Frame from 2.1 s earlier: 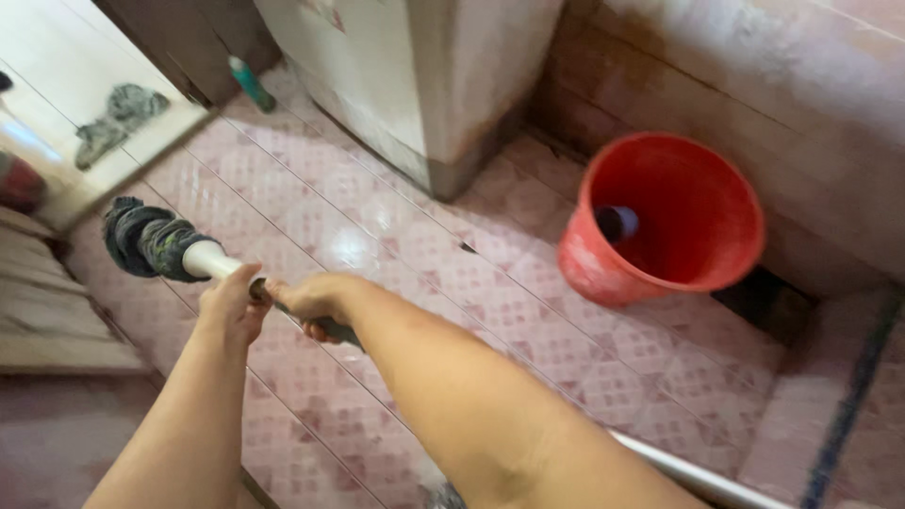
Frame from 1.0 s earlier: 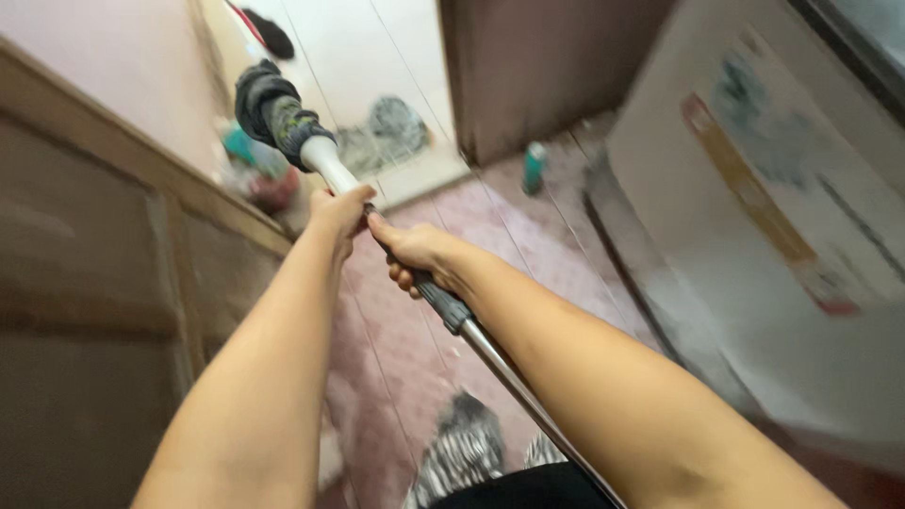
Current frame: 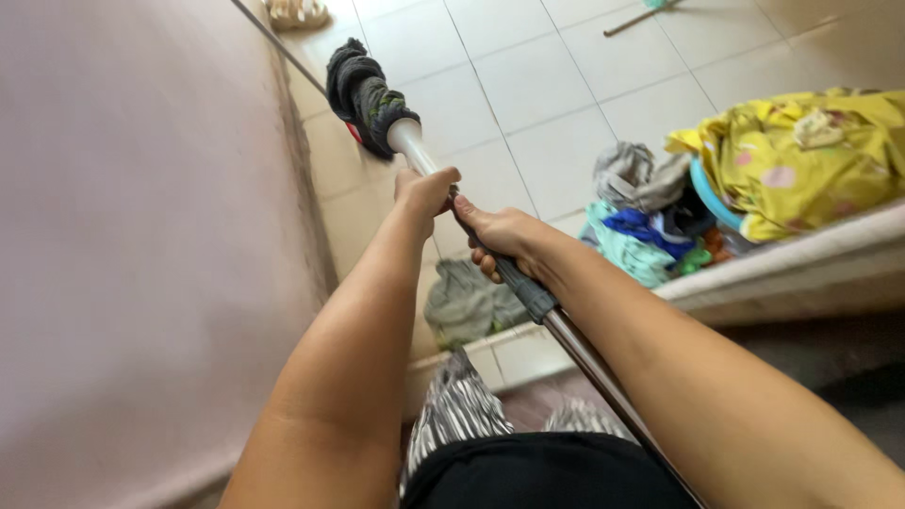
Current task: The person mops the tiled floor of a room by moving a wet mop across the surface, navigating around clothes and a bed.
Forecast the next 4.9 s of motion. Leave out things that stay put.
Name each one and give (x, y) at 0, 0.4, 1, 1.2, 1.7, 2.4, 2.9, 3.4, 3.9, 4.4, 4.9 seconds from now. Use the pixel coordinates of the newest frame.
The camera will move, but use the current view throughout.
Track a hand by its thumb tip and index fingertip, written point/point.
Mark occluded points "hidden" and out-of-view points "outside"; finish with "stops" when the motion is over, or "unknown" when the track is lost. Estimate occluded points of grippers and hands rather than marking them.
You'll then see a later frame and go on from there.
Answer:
string mop with metal handle: (534, 297) (498, 180) (483, 34) outside outside outside outside outside outside outside outside
left hand: (457, 173)/(445, 176) (436, 79)/(425, 90) outside outside outside outside outside outside outside outside outside
right hand: (461, 195)/(475, 243) (433, 92)/(442, 121) outside outside outside outside outside outside outside outside outside

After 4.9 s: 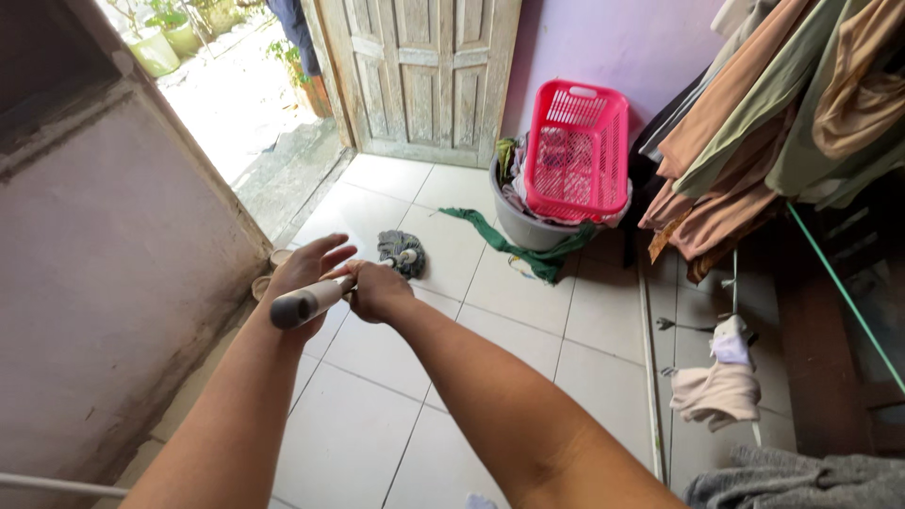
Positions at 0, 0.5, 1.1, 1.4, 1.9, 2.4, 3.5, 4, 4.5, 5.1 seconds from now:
string mop with metal handle: (365, 274) (362, 260) (319, 262) (288, 268) (301, 262) (327, 187) (271, 276) (279, 282) (329, 188) (349, 211)
left hand: (333, 238)/(344, 239) (358, 277)/(365, 253) (257, 260)/(269, 283) (220, 254)/(231, 278) (239, 236)/(241, 264) (293, 151)/(289, 166) (238, 263)/(245, 286) (232, 300)/(242, 319) (301, 181)/(304, 194) (315, 201)/(316, 219)
right hand: (343, 296)/(341, 278) (347, 284)/(354, 267) (317, 303)/(292, 272) (293, 304)/(282, 278) (307, 281)/(312, 276) (331, 210)/(339, 208) (282, 294)/(282, 286) (297, 291)/(286, 291) (344, 199)/(339, 197) (362, 226)/(359, 223)

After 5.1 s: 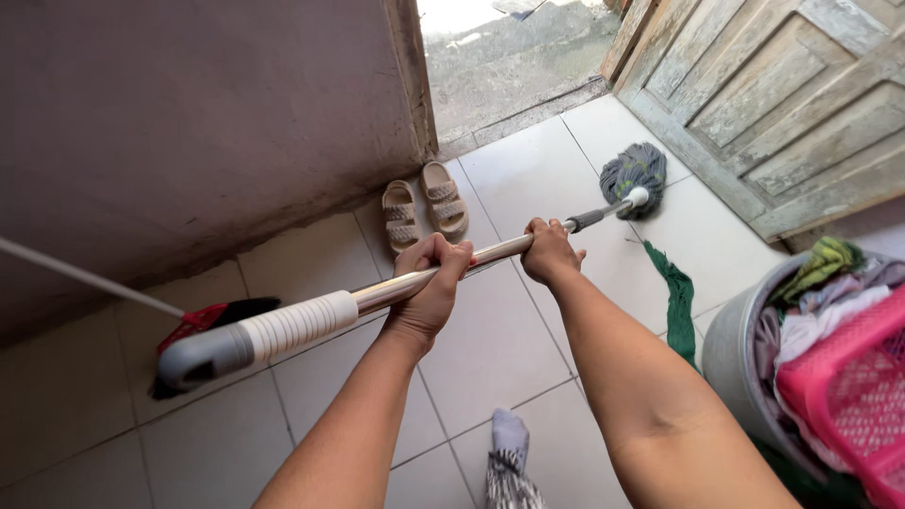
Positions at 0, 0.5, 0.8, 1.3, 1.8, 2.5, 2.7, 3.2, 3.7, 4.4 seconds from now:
string mop with metal handle: (516, 245) (430, 415) (488, 374) (674, 262) (605, 336) outside outside (506, 407) (669, 330) (339, 468)
long green cloth: (680, 318) (680, 318) (680, 318) (680, 318) (680, 318) outside outside (678, 460) stops
left hand: (468, 244)/(449, 274) (333, 431)/(300, 474) (424, 399)/(397, 433) (694, 278)/(657, 294) (592, 396)/(560, 412) outside outside (448, 480)/(425, 508) (681, 391)/(643, 401) outside
right hand: (526, 245)/(526, 235) (450, 374)/(464, 375) (504, 333)/(518, 340) (653, 257)/(666, 245) (599, 310)/(611, 301) outside (323, 508)/(320, 489) (525, 368)/(522, 355) (647, 315)/(668, 288) (385, 409)/(396, 378)

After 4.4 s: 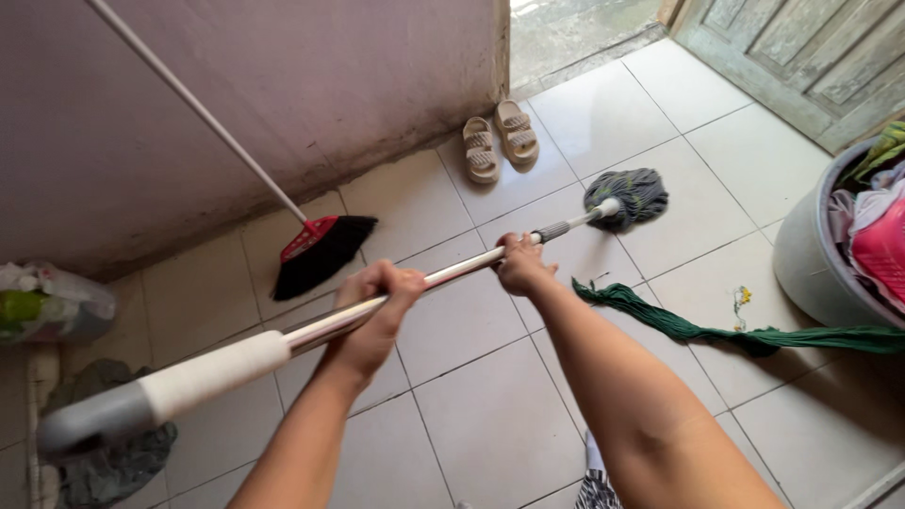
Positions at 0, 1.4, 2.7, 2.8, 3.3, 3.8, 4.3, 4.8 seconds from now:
string mop with metal handle: (481, 260) (548, 266) (561, 321) (569, 321) (588, 323) (569, 272) (534, 300) (531, 379)
long green cloth: (742, 339) (742, 339) (719, 334) (744, 320) (893, 280) outside stops
left hand: (426, 274)/(404, 298) (559, 224)/(558, 232) (572, 287)/(587, 270) (581, 283)/(595, 267) (596, 293)/(602, 287) (548, 267)/(577, 258) (477, 356)/(463, 308) outside
right hand: (495, 264)/(502, 242) (622, 286)/(617, 281) (619, 290)/(624, 282) (635, 278)/(648, 270) (890, 195)/(896, 184) (565, 303)/(553, 284) (500, 322)/(504, 312) (511, 338)/(519, 332)

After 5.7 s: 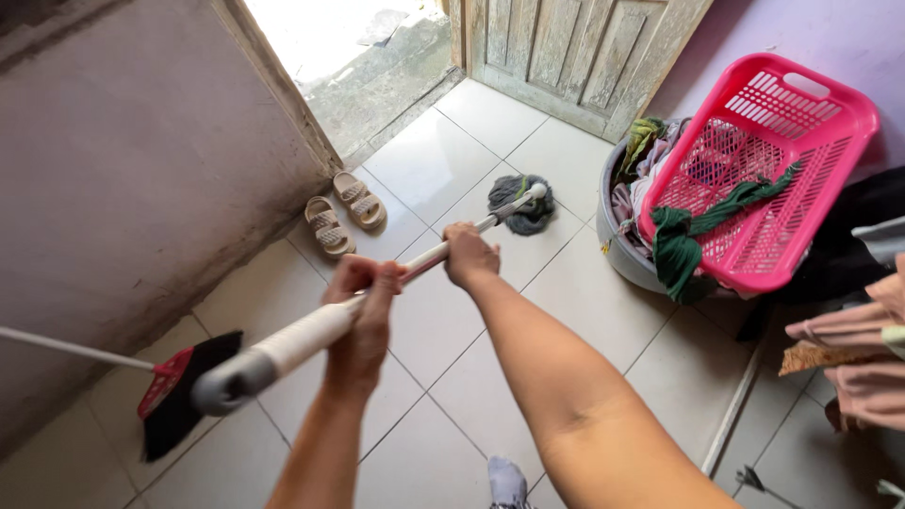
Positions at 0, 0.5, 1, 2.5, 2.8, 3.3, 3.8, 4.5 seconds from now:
string mop with metal handle: (441, 252) (513, 221) (415, 372) (461, 362) (403, 400) outside outside (353, 350)
left hand: (392, 266)/(389, 283) (496, 228)/(486, 244) (353, 443)/(337, 457) (396, 422)/(390, 433) (308, 494)/outside outside outside (306, 420)/(299, 443)
right hand: (452, 255)/(446, 246) (515, 233)/(512, 220) (432, 354)/(436, 338) (459, 347)/(467, 331) (422, 368)/(427, 356) outside/(185, 506) outside (382, 327)/(375, 312)

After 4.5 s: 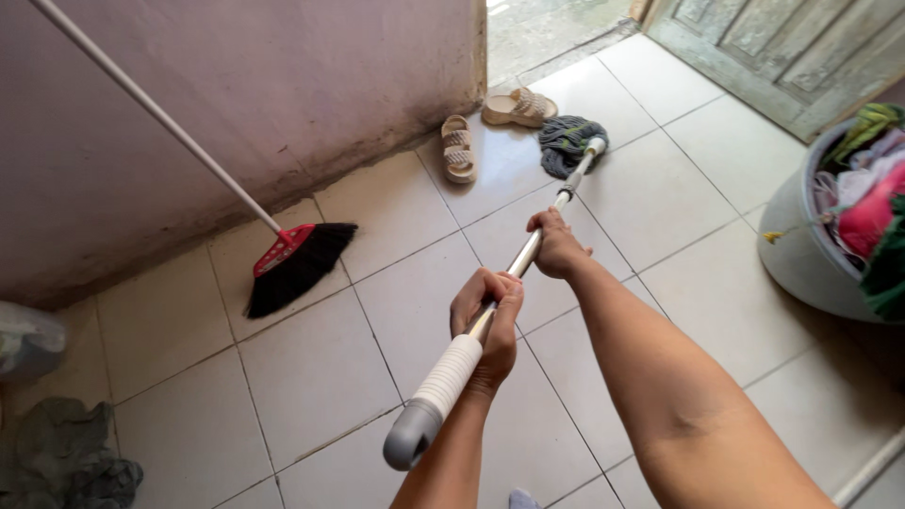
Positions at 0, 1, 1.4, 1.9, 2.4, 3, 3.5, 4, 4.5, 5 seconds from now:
string mop with metal handle: (529, 250) outside outside outside outside (479, 486) (605, 339) (633, 328) outside outside
left hand: (515, 284)/(502, 305) outside outside outside outside outside (600, 384)/(578, 409) (624, 360)/(603, 384) outside outside
right hand: (533, 248)/(529, 231) (363, 507)/(377, 477) (387, 503)/(427, 453) outside/(436, 457) outside (484, 441)/(486, 427) (586, 326)/(589, 314) (614, 316)/(619, 310) (475, 506)/(486, 488) outside

